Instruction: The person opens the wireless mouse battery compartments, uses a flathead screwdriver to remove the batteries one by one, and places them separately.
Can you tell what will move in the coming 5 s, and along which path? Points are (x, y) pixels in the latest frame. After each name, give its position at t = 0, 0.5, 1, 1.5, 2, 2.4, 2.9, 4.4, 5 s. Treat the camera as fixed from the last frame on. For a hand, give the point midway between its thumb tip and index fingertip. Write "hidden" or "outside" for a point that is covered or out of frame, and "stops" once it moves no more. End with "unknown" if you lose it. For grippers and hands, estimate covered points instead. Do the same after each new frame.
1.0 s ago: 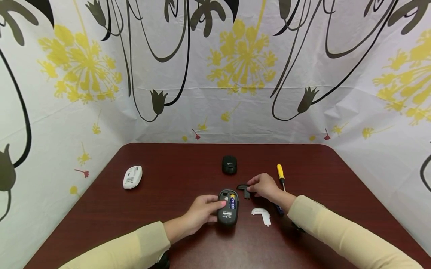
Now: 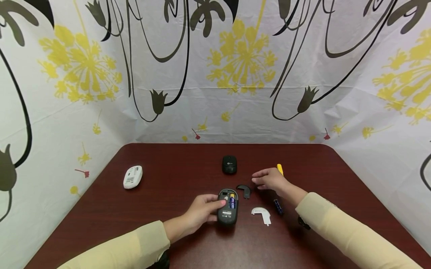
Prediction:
yellow-handled screwdriver: (281, 171) (281, 171) (281, 171) (281, 171) (281, 176) (282, 177) (282, 177) (278, 171) (272, 169)
right hand: (257, 178) (273, 165) (286, 161) (288, 163) (286, 167) (284, 169) (284, 169) (282, 160) (275, 156)

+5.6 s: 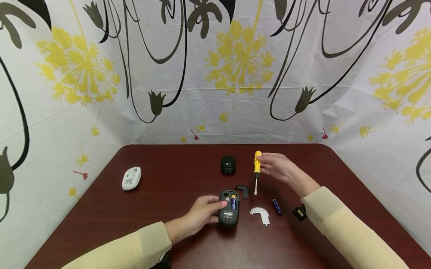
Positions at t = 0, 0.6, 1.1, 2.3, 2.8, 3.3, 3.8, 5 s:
yellow-handled screwdriver: (257, 170) (247, 171) (242, 171) (235, 184) (238, 181) (242, 175) (242, 177) (240, 183)
right hand: (261, 156) (253, 155) (249, 156) (237, 179) (242, 170) (247, 161) (249, 166) (247, 172)

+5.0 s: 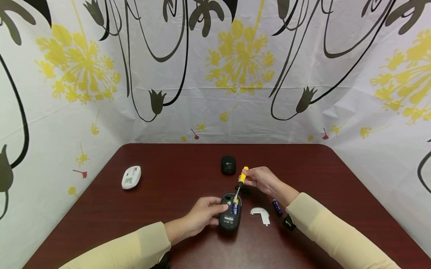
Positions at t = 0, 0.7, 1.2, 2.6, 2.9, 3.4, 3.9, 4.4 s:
yellow-handled screwdriver: (241, 182) (240, 183) (240, 180) (260, 160) (268, 160) (274, 166) (279, 171) (281, 174)
right hand: (247, 172) (246, 175) (246, 172) (268, 148) (276, 149) (278, 156) (283, 162) (285, 166)

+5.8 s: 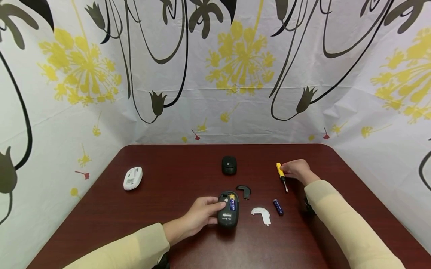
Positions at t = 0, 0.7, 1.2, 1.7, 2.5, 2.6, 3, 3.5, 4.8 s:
right hand: (286, 167) (286, 163) (277, 160) (263, 166) (243, 186) (242, 188) (239, 196) (238, 200) (240, 190)

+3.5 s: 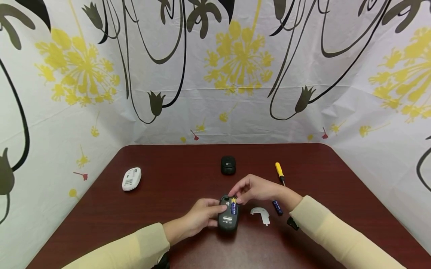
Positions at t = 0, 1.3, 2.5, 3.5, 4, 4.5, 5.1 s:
blue and yellow battery: (234, 206) (234, 196) (257, 168) (256, 178) stops
right hand: (237, 200) (239, 190) (260, 162) (261, 174) stops

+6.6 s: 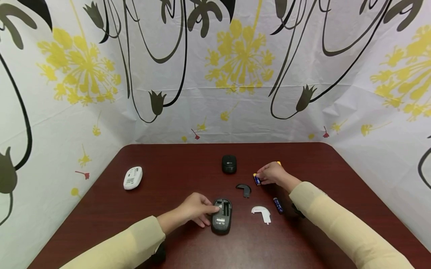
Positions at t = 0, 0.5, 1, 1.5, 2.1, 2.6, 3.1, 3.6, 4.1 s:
left hand: (220, 210) (218, 190) (221, 168) (226, 164) (227, 166) (228, 165) (229, 166) (227, 162) (228, 159)
right hand: (261, 175) (260, 163) (246, 160) (241, 163) (239, 167) (238, 167) (238, 167) (239, 162) (238, 159)

